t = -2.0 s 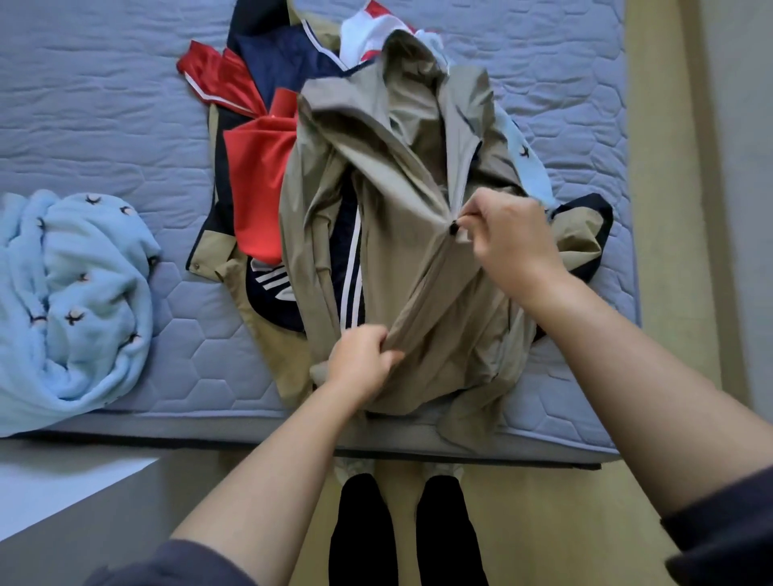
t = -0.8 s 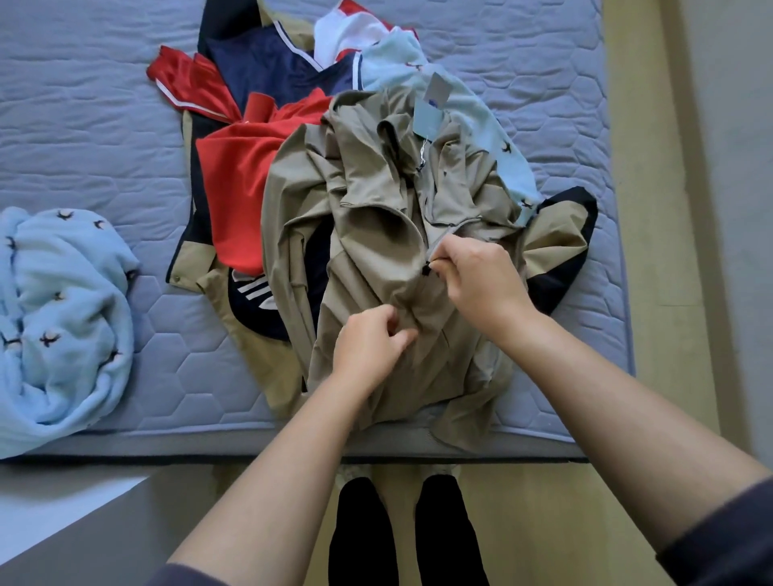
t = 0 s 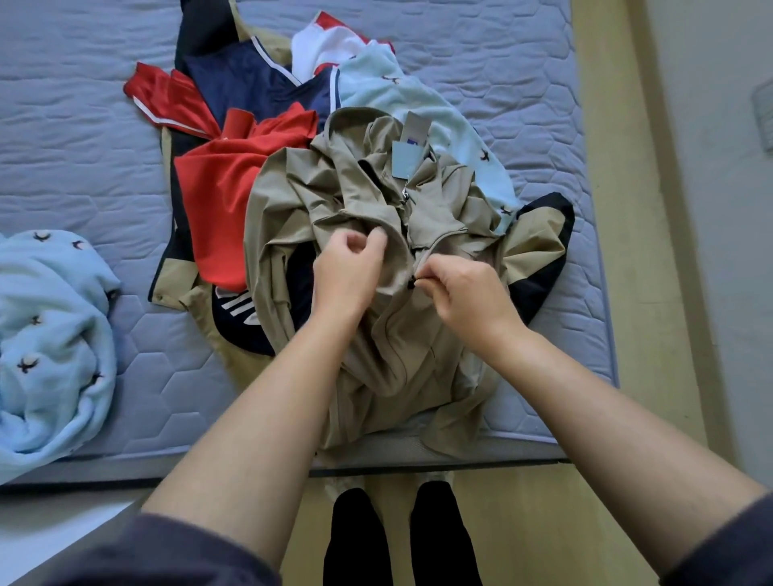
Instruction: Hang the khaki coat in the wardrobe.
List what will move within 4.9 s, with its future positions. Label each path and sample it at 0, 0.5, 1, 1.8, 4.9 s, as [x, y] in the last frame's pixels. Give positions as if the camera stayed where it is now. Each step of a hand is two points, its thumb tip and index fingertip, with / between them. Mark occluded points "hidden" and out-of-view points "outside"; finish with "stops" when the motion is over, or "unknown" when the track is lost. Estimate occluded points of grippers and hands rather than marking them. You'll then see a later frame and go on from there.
khaki zip coat: [384, 284] [391, 293] [374, 316] hidden hidden
left hand: [379, 230]/[375, 244] [363, 299]/[373, 266] [246, 226]/[268, 201] unknown
right hand: [421, 277]/[423, 280] [432, 265]/[421, 284] [490, 246]/[477, 219] unknown

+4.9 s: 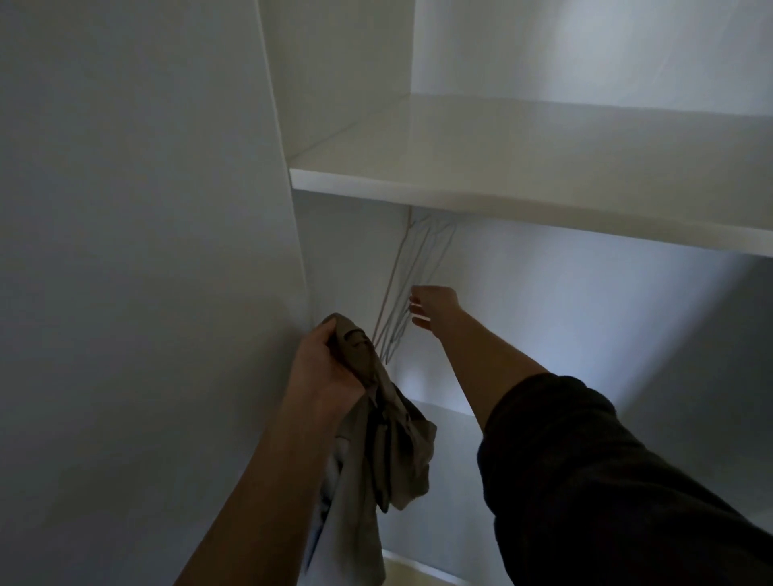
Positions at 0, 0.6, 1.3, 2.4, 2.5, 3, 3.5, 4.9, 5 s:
khaki zip coat: [374, 447] [398, 444] outside outside outside outside outside outside outside
white wire hanger: hidden [465, 270] [735, 495] outside outside outside outside outside outside
left hand: [344, 319]/[357, 321] [365, 327]/[378, 332] [602, 436]/[625, 451] outside [751, 499]/outside [745, 402]/outside [664, 387]/[728, 408] outside outside
right hand: [409, 295]/[409, 297] [461, 284]/[452, 280] [694, 552]/outside outside outside outside outside outside outside

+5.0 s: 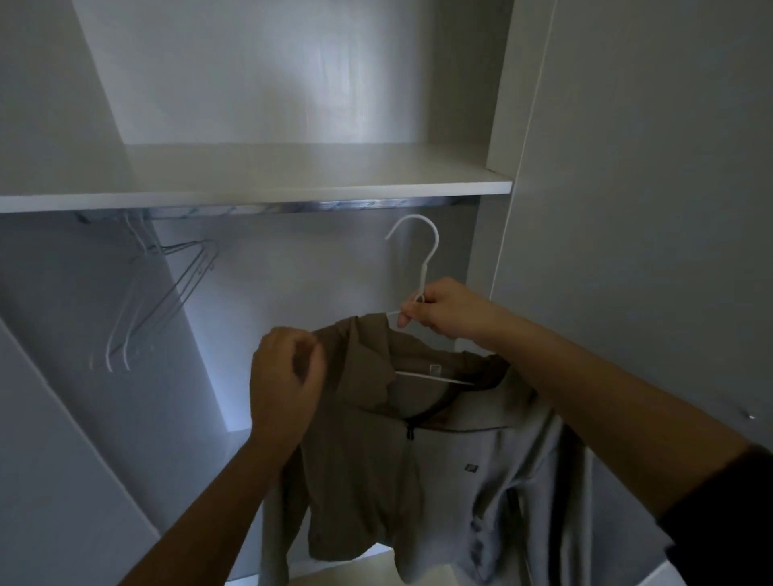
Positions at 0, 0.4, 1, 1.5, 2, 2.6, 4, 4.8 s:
khaki zip coat: [429, 459] [417, 462] [386, 395] [372, 335] [373, 307] [376, 323] [368, 323] [384, 309]
white wire hanger: [420, 324] [409, 320] [391, 306] [381, 268] [385, 241] [378, 246] stops
left hand: [314, 349]/[317, 354] [403, 419]/[403, 432] [366, 374]/[366, 379] [359, 323]/[360, 329] [359, 295]/[362, 301] [357, 320]/[358, 325] [361, 338]/[352, 344] [400, 267]/[397, 270]
right hand: [400, 303]/[399, 324] [388, 297]/[387, 319] [385, 298]/[385, 302] [378, 253]/[376, 263] [386, 222]/[382, 228] [372, 288]/[368, 282] [367, 266]/[362, 263] [406, 275]/[399, 283]

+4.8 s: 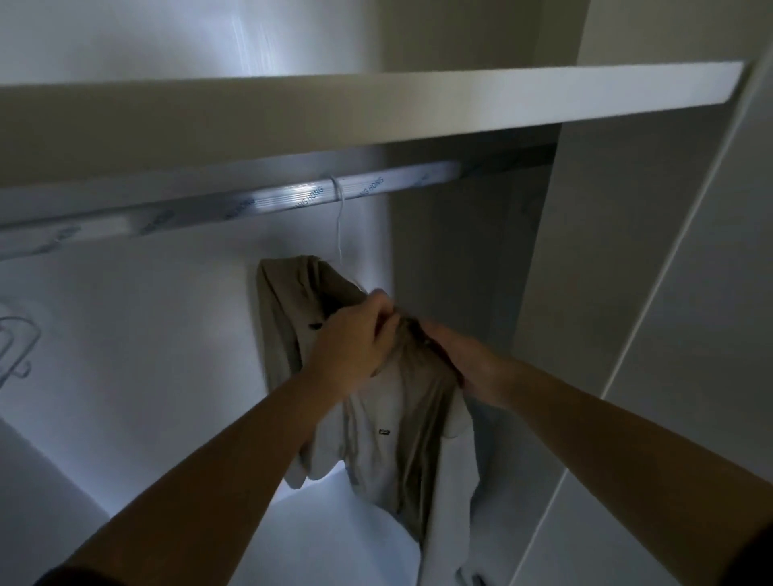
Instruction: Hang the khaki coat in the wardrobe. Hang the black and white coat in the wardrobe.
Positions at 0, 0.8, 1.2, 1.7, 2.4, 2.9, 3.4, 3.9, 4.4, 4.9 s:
khaki zip coat: [386, 417] [382, 443] [378, 421] [370, 399] [362, 424] [382, 434] [382, 434] hidden hidden hidden
left hand: [396, 310]/[391, 315] [377, 380]/[379, 375] [313, 282]/[302, 276] [275, 272]/[288, 273] [325, 305]/[314, 267] [513, 470]/[537, 474] unknown
right hand: [411, 322]/[398, 339] [422, 322]/[420, 324] [372, 301]/[358, 298] [387, 300]/[359, 289] [439, 334]/[425, 299] [676, 555]/[617, 496] unknown

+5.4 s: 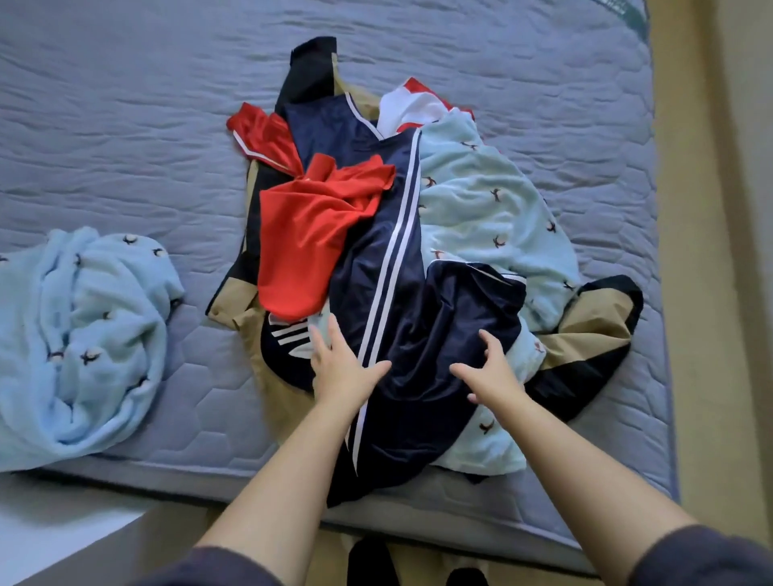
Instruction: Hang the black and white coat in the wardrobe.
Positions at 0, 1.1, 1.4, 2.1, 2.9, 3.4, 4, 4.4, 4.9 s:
red knit garment: [310, 230] [327, 224] [335, 232] outside stops
navy garment with white stripes: [405, 308] [398, 300] [378, 311] outside outside stops
light blue bird-print fleece garment: [495, 230] [495, 230] [495, 230] [495, 230] [447, 292] [328, 257] [81, 306] [120, 318] [120, 318]
black and white track coat: [290, 341] [290, 341] [290, 341] [290, 341] [290, 341] [290, 341] [290, 341] [374, 321] [391, 320]
left hand: [386, 362]/[328, 315] [326, 263]/[313, 243] [311, 274]/[313, 278] outside [377, 322]/[386, 305] [163, 240]/[190, 204] [2, 317]/outside [277, 357]/[288, 344] [360, 361]/[349, 310]
right hand: [450, 365]/[478, 329] [423, 314]/[416, 310] [369, 288]/[364, 269] [223, 284]/[206, 279] [456, 375]/[490, 335] [358, 184]/[340, 178] [164, 281]/[153, 249] [392, 367]/[385, 343] [445, 381]/[433, 350]

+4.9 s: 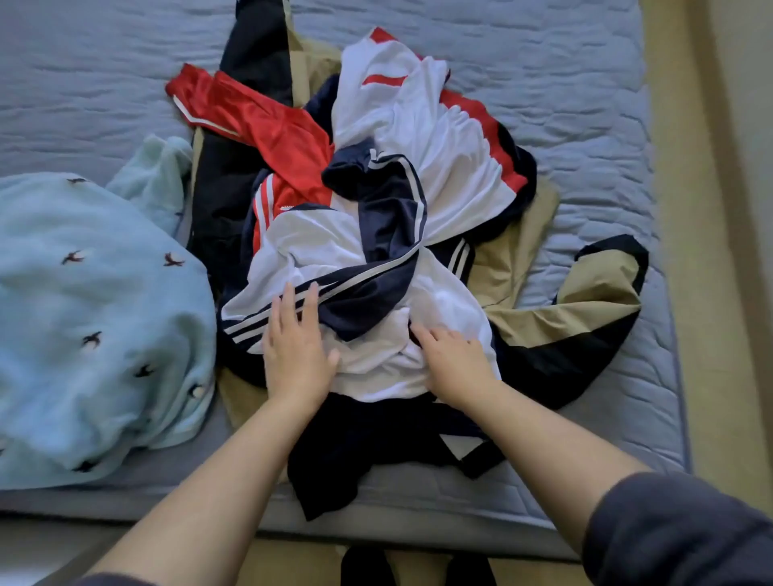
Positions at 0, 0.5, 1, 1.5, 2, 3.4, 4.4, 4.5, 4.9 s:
black and white track coat: [368, 302] [410, 342] [499, 328] [524, 384] [499, 385] hidden hidden hidden hidden
left hand: [332, 351]/[313, 291] [375, 315]/[391, 319] [494, 318]/[485, 328] [540, 292]/[520, 291] [479, 369]/[415, 309] unknown
right hand: [433, 367]/[417, 331] [516, 369]/[519, 320] [659, 193]/[627, 197] [601, 296]/[592, 269] [638, 261]/[668, 299] unknown

